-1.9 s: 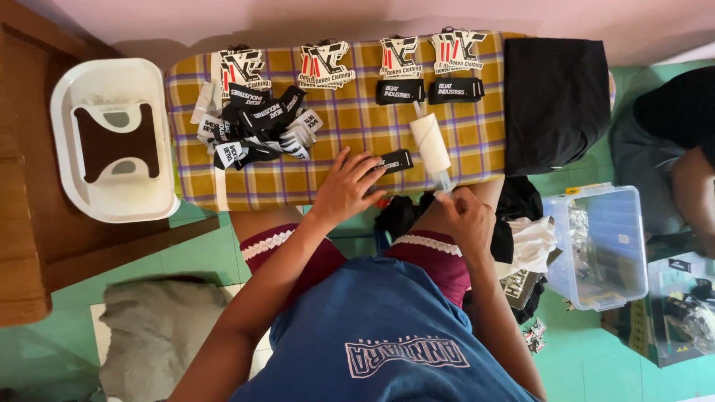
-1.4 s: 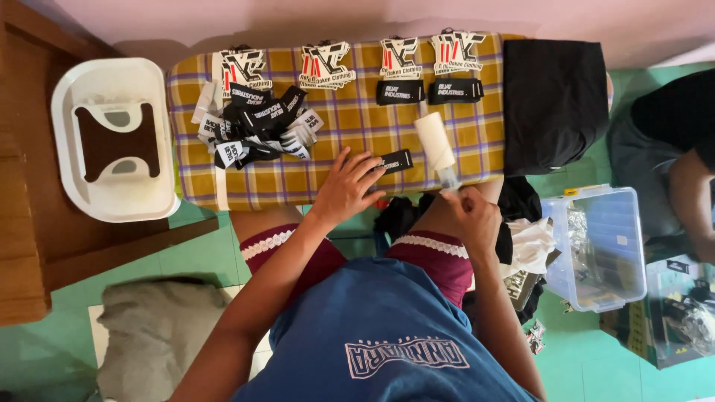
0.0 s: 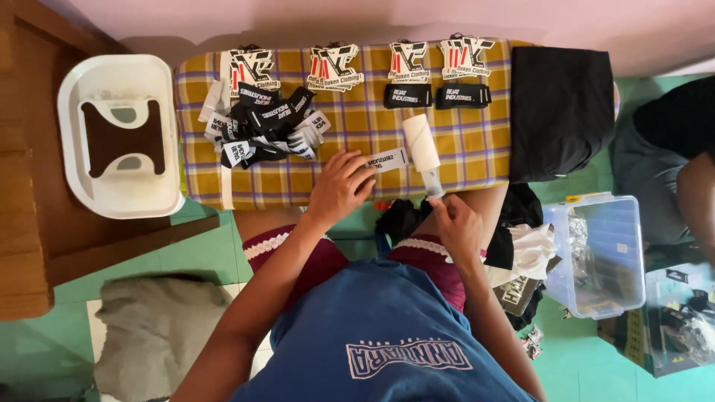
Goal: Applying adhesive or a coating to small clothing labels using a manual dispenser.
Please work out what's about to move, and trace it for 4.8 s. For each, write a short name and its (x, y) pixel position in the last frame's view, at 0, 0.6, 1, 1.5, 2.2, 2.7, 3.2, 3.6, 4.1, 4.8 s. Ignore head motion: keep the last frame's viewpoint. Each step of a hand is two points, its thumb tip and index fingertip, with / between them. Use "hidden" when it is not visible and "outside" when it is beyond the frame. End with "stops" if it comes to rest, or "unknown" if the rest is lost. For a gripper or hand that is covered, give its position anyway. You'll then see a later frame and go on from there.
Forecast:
large plastic syringe with cardboard tube: (422, 146) (427, 148) (436, 157) (424, 179) (446, 163) (393, 187) (396, 180) (429, 166) (418, 165) (429, 157)
black clothing label: (383, 162) (385, 165) (383, 188) (389, 162) (385, 168) (367, 176) (367, 173) (376, 169) stops
left hand: (377, 178)/(376, 170) (378, 195)/(376, 174) (374, 192)/(380, 184) (382, 168)/(384, 161) (379, 190)/(373, 180) (376, 184)/(364, 182) (368, 194)/(363, 184) stops
right hand: (433, 198)/(442, 216) (437, 203)/(448, 215) (441, 203)/(442, 221) (428, 208)/(430, 219) (442, 196)/(448, 203) (400, 216)/(412, 220) (409, 208)/(420, 215) (432, 203)/(441, 215) (421, 205)/(436, 214) (431, 197)/(447, 206)

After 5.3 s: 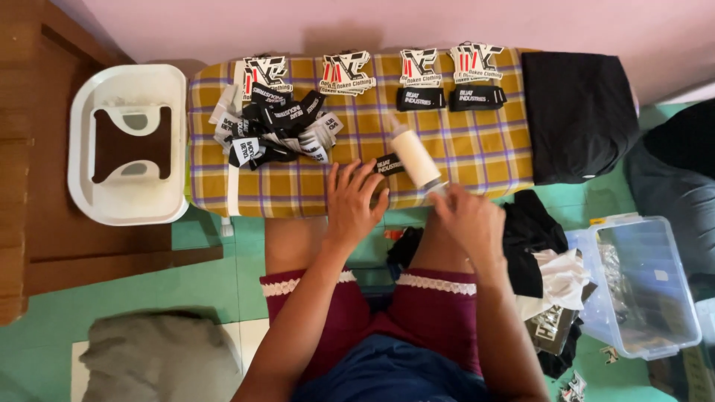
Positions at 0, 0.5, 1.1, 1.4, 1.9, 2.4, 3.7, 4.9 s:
large plastic syringe with cardboard tube: (417, 161) (560, 50) (542, 76) (542, 77) (540, 76) (539, 78) (440, 97) (503, 84)
black clothing label: (389, 166) (397, 165) (411, 150) (427, 101) (423, 97) hidden hidden hidden
stack of black clothing labels: (420, 98) (420, 98) (420, 98) (420, 98) (422, 100) (419, 102) (418, 153) (409, 145)
left hand: (385, 188)/(381, 179) (394, 182)/(390, 172) (413, 162)/(406, 156) (425, 119)/(423, 111) (416, 99)/(406, 81) (413, 108)/(405, 94) (415, 151)/(422, 142) (395, 140)/(405, 131)
right hand: (429, 199)/(450, 206) (534, 93)/(523, 116) (523, 109)/(510, 131) (523, 111)/(506, 130) (522, 108)/(505, 127) (487, 113)/(506, 116) (409, 165)/(429, 149) (464, 121)/(478, 122)

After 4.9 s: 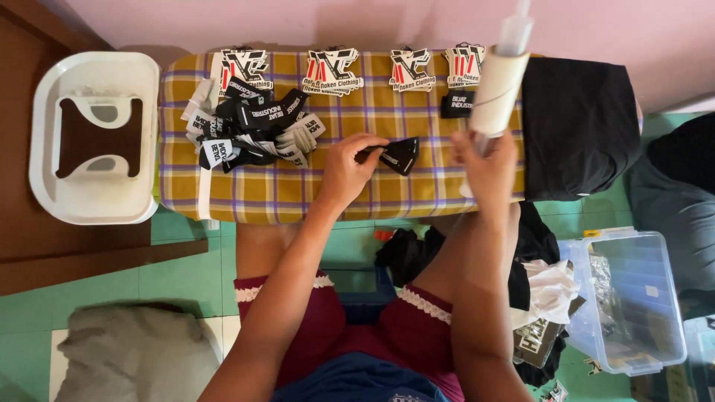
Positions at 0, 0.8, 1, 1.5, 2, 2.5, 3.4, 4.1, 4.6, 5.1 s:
large plastic syringe with cardboard tube: (497, 95) (516, 115) stops
stack of black clothing labels: (393, 154) (390, 151) (392, 153) (396, 154) (391, 154) (385, 136) (375, 125) (354, 126) (377, 141) (382, 144)
left hand: (379, 149)/(389, 139) (380, 149)/(388, 142) (382, 150)/(391, 145) (375, 159)/(379, 150) (381, 157)/(373, 154) (372, 136)/(370, 126) (366, 145)/(369, 116) (363, 125)/(365, 120) (386, 143)/(385, 136) (389, 147)/(383, 147)
right hand: (453, 133)/(468, 135) (499, 150)/(546, 116) (393, 173)/(409, 114) (398, 158)/(405, 148) (392, 158)/(393, 143) (406, 141)/(406, 133) (395, 144)/(403, 130) (378, 144)/(405, 116) (384, 145)/(390, 120) (390, 144)/(394, 114)

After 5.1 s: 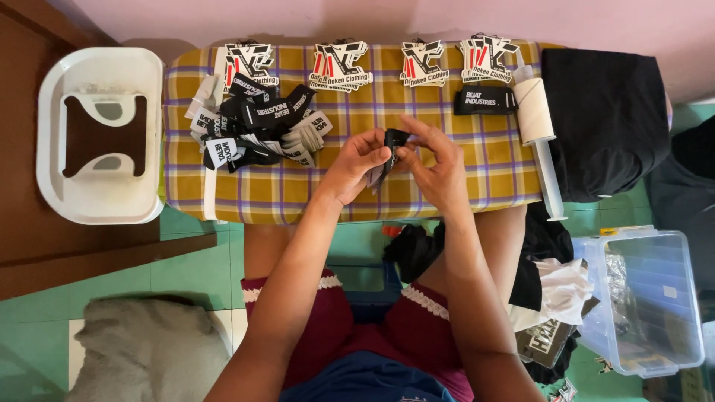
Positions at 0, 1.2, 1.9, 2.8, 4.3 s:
left hand: (397, 149)/(391, 149) (395, 140)/(393, 144) (391, 132)/(393, 133) (394, 142)/(397, 132) (395, 145)/(391, 130)
right hand: (399, 147)/(403, 115) (405, 135)/(409, 126) (405, 132)/(408, 130) (393, 144)/(405, 138) (420, 126)/(420, 122)

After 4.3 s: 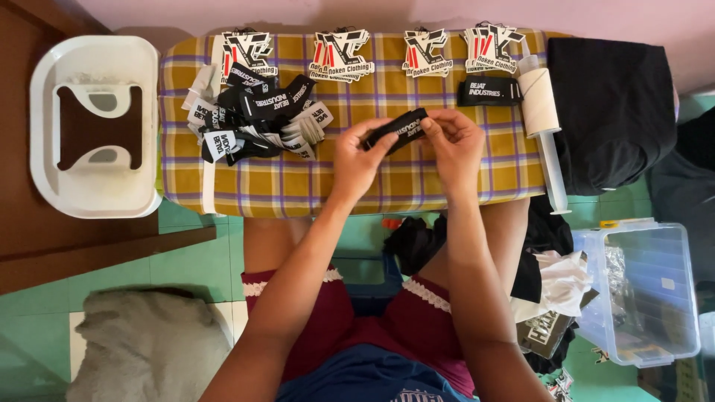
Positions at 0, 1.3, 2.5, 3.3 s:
stack of black clothing labels: (397, 131) (405, 125) (404, 141) (387, 153)
left hand: (399, 137)/(395, 121) (399, 140)/(389, 116) (383, 140)/(385, 131) (382, 143)/(382, 138)
right hand: (424, 117)/(424, 113) (427, 123)/(430, 119) (400, 148)/(407, 113) (398, 163)/(400, 159)

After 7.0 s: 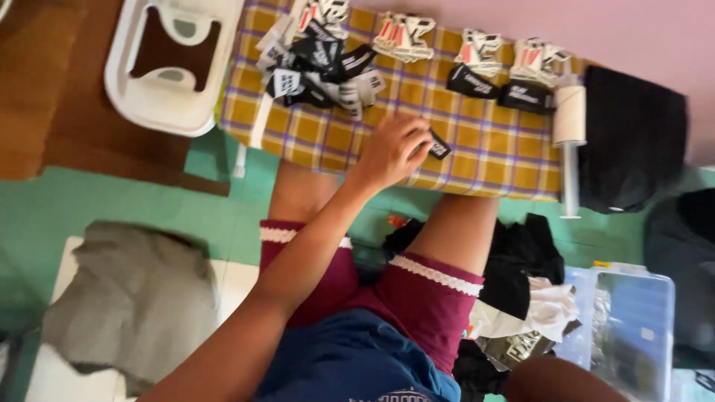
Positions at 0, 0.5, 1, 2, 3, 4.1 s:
large plastic syringe with cardboard tube: (570, 118) (568, 121) (623, 137) (483, 178) (512, 183) (527, 181)
black clothing label: (433, 143) (431, 141) (432, 149) (430, 151) (432, 158) (483, 80)
left hand: (430, 142)/(427, 141) (434, 172)/(427, 137) (429, 172)/(425, 147) (408, 173)/(415, 150) (429, 179)/(429, 162) (481, 91)/(483, 85)
right hand: (625, 175)/(665, 156) (554, 196)/(572, 201) (570, 215)/(561, 212) (447, 256)/(442, 249) (477, 252)/(482, 237) (490, 249)/(492, 233)

